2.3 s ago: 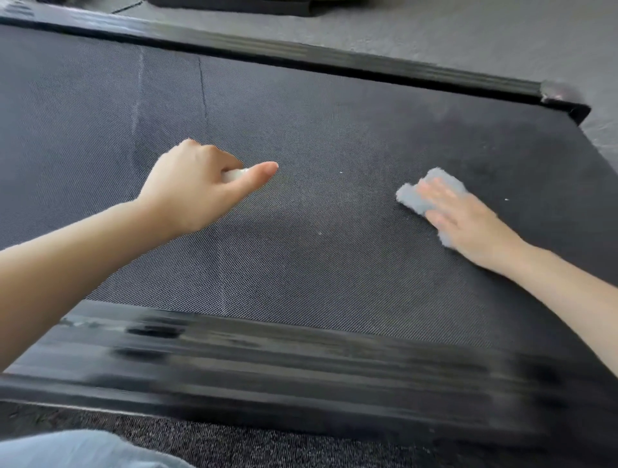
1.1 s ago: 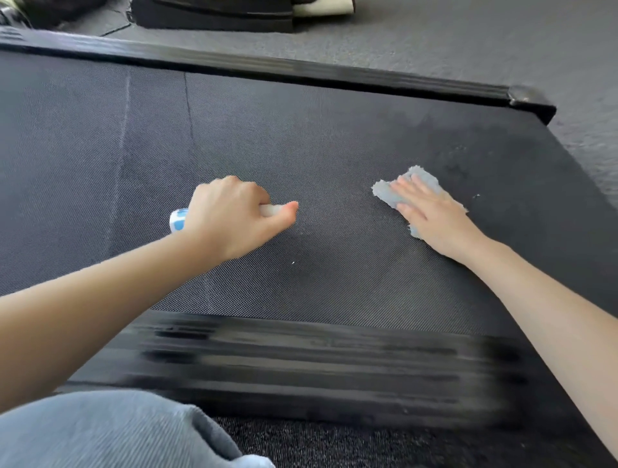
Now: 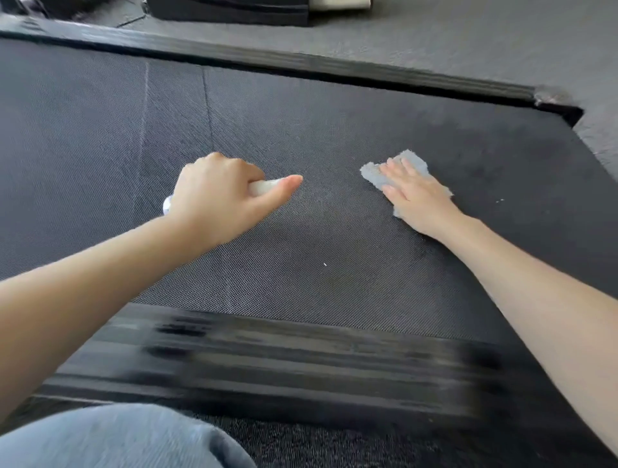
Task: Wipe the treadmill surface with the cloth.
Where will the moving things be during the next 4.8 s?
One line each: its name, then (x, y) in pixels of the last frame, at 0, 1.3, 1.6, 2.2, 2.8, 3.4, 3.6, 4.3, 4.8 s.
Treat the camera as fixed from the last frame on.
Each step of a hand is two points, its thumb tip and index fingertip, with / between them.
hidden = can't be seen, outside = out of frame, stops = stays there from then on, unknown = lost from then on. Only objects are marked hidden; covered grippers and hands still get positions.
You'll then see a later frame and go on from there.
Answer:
grey fluffy cloth: (399, 177) (415, 175) (276, 246) (385, 198) (448, 214) (382, 259) (475, 211) (489, 208) (491, 203)
small white and blue spray bottle: (257, 188) (266, 187) (257, 184) (271, 191) (295, 180) (318, 181) (312, 186) (344, 158) (346, 105)
left hand: (297, 179)/(236, 203) (308, 180)/(246, 201) (301, 174)/(235, 198) (311, 184)/(250, 205) (340, 173)/(272, 192) (362, 179)/(292, 193) (354, 183)/(286, 196) (376, 150)/(323, 174) (368, 93)/(329, 121)
right hand: (385, 186)/(376, 163) (408, 181)/(393, 170) (275, 273)/(251, 246) (380, 204)/(362, 189) (442, 225)/(432, 199) (387, 282)/(362, 249) (469, 222)/(457, 195) (478, 218)/(469, 190) (479, 216)/(469, 190)

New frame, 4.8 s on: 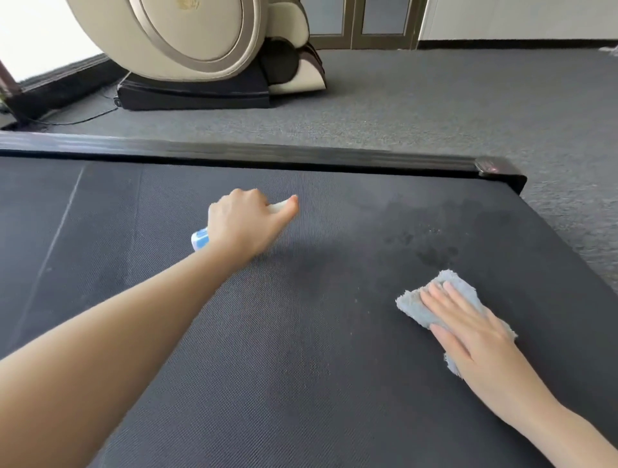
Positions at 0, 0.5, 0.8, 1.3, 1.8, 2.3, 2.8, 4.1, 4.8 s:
grey fluffy cloth: (444, 308) (443, 304) (443, 306) (444, 306) (231, 348) (360, 183) (270, 187) (356, 184) (244, 229)
small white and blue spray bottle: (274, 207) (292, 166) (234, 197) (241, 166) (246, 190) (240, 185) (222, 183) (196, 192) (175, 207)
left hand: (296, 194)/(259, 224) (308, 152)/(281, 179) (314, 155)/(283, 179) (319, 116)/(289, 142) (272, 176)/(237, 209) (265, 172)/(229, 199) (248, 173)/(210, 200) (223, 184)/(184, 210) (208, 198)/(164, 227)
right hand: (434, 325)/(419, 291) (435, 319)/(420, 285) (432, 319)/(420, 292) (432, 322)/(420, 297) (228, 355)/(243, 336) (349, 185)/(350, 173) (255, 197)/(252, 182) (352, 201)/(337, 176) (251, 246)/(219, 228)

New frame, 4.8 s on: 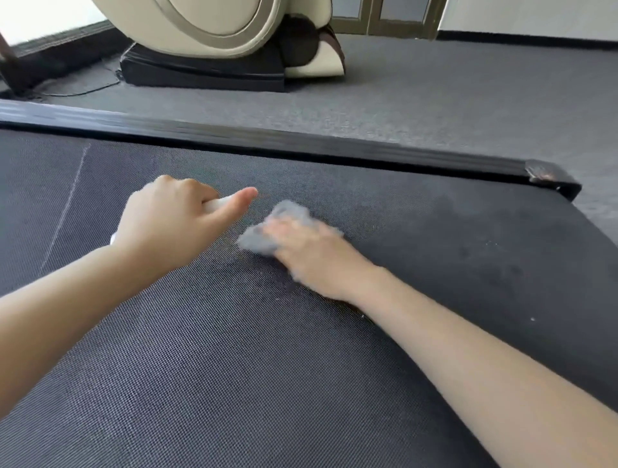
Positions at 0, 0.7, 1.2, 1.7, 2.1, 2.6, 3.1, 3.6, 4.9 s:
grey fluffy cloth: (279, 231) (208, 318) (437, 232) outside (449, 278) outside (507, 300) (563, 442) outside
small white and blue spray bottle: (211, 206) (191, 228) (222, 268) (199, 376) (206, 440) outside (266, 414) (357, 366) (539, 376)
left hand: (255, 197)/(194, 229) (244, 217)/(167, 254) (280, 257)/(193, 288) (269, 366)/(161, 398) (286, 427)/(162, 463) (306, 452)/outside (337, 404)/(227, 443) (450, 373)/(306, 379) (611, 378)/(489, 383)
right hand: (286, 251)/(251, 228) (222, 339)/(181, 339) (432, 238)/(414, 218) outside (447, 290)/(427, 260) outside (504, 318)/(483, 283) outside/(523, 410) outside

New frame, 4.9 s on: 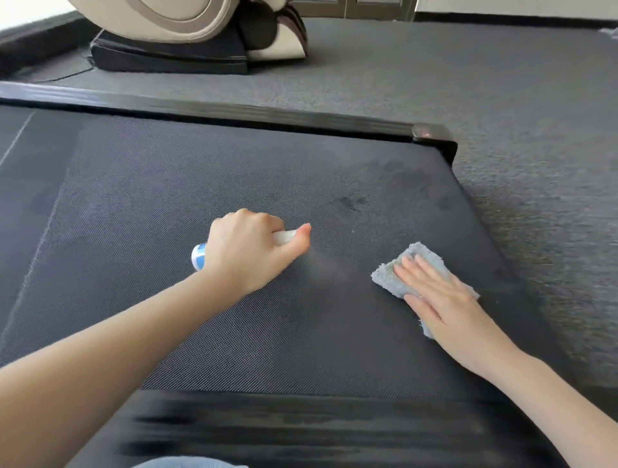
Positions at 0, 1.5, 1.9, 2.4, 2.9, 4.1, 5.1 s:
grey fluffy cloth: (416, 279) (402, 258) (408, 241) (389, 147) (361, 153) (338, 194) (384, 194)
small white and blue spray bottle: (280, 237) (289, 150) (280, 134) (288, 128) (282, 134) (293, 152) (317, 148)
left hand: (307, 229)/(262, 251) (359, 119)/(330, 137) (347, 98)/(318, 118) (317, 118)/(276, 143) (307, 125)/(268, 151) (320, 144)/(276, 164) (338, 139)/(304, 157)
right hand: (405, 297)/(395, 261) (394, 269)/(378, 246) (401, 244)/(390, 216) (374, 154)/(379, 143) (366, 171)/(342, 150) (337, 208)/(323, 193) (382, 211)/(367, 189)

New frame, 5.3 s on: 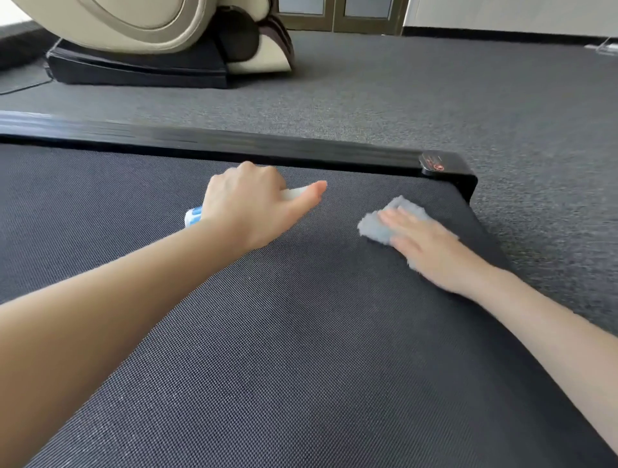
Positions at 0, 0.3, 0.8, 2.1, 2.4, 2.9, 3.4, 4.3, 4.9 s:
grey fluffy cloth: (395, 223) (352, 201) (382, 205) (325, 208) (284, 380) (371, 199) (308, 391) outside (250, 271)
small white and blue spray bottle: (290, 194) (257, 197) (264, 201) (221, 225) (190, 251) (186, 254) (194, 246) outside outside
left hand: (326, 178)/(269, 212) (295, 180)/(233, 215) (304, 188)/(241, 220) (262, 215)/(203, 244) (237, 239)/(170, 272) (230, 239)/(168, 273) (243, 236)/(173, 269) (56, 417)/outside outside
right hand: (396, 243)/(377, 216) (348, 214)/(340, 196) (375, 213)/(369, 193) (315, 217)/(308, 195) (287, 436)/(255, 383) (360, 208)/(356, 189) (329, 432)/(287, 397) outside (241, 285)/(227, 259)

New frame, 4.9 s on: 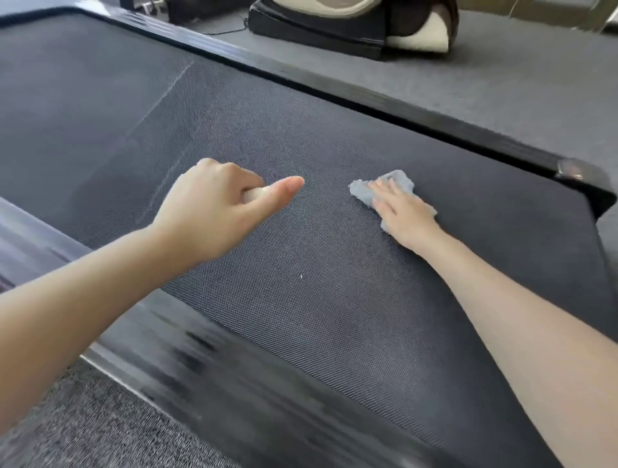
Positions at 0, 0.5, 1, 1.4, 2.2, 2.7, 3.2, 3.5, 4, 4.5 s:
grey fluffy cloth: (385, 193) (339, 289) (449, 278) (262, 291) (560, 331) (557, 329) (545, 318) (437, 337) (533, 380) (534, 320)
small white and blue spray bottle: (250, 195) (267, 213) (300, 252) (268, 253) (383, 325) (472, 334) (450, 309) (382, 274) (379, 286) (378, 286)
left hand: (297, 180)/(235, 213) (319, 201)/(241, 228) (359, 251)/(278, 266) (331, 249)/(246, 269) (436, 346)/(344, 321) (530, 349)/(430, 332) (517, 319)/(408, 312) (445, 269)/(345, 280) (454, 295)/(346, 296) (454, 298)/(341, 293)
right hand: (378, 198)/(371, 181) (338, 319)/(320, 282) (431, 284)/(426, 256) (254, 313)/(240, 280) (542, 337)/(537, 303) (540, 335)/(536, 300) (529, 323)/(523, 290) (430, 368)/(412, 325) (524, 411)/(510, 360) (525, 341)/(513, 301)

